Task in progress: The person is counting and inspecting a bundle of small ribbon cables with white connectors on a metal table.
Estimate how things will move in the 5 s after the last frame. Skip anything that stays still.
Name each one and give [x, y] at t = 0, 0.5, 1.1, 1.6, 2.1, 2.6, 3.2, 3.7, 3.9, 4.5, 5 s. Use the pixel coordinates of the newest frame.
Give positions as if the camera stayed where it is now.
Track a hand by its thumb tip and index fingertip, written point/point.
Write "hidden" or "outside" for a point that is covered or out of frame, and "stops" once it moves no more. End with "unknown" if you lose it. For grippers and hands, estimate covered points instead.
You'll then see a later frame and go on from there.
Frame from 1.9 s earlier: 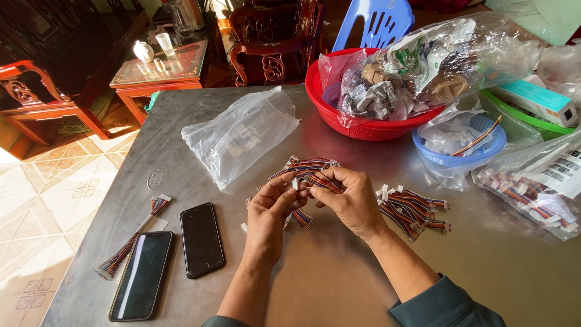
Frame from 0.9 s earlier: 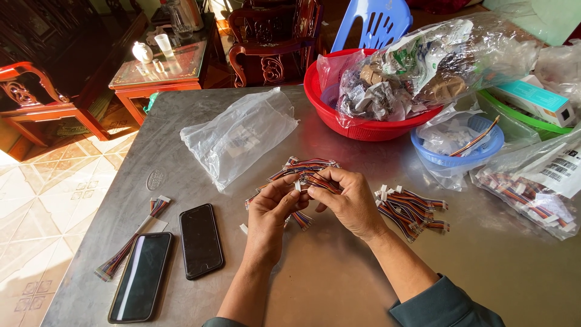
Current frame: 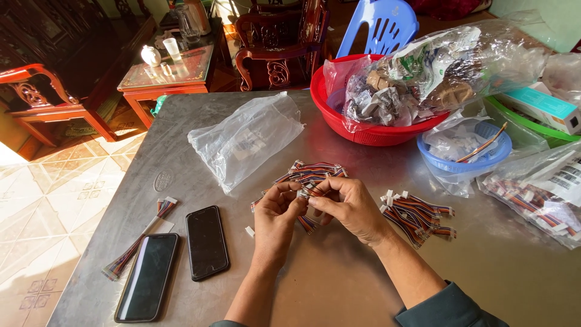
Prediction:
right hand: [307, 201]/[308, 199] [310, 193]/[314, 200] [307, 197]/[308, 194] [309, 193]/[312, 192] [320, 193]/[323, 197] [320, 194]/[324, 196] [319, 190]/[321, 196] stops

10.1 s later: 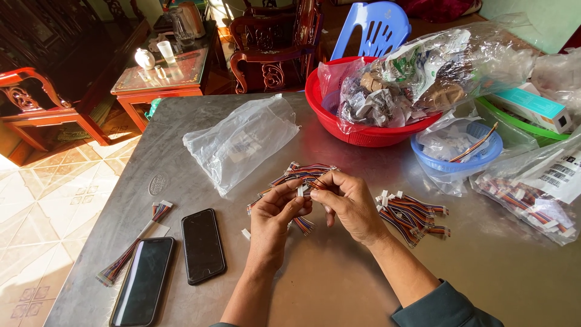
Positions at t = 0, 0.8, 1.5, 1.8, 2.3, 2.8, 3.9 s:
left hand: [301, 198]/[301, 182] [302, 199]/[302, 183] [301, 197]/[300, 187] [300, 197]/[299, 189] [299, 193]/[301, 194] [303, 197]/[303, 192] [303, 200]/[303, 184]

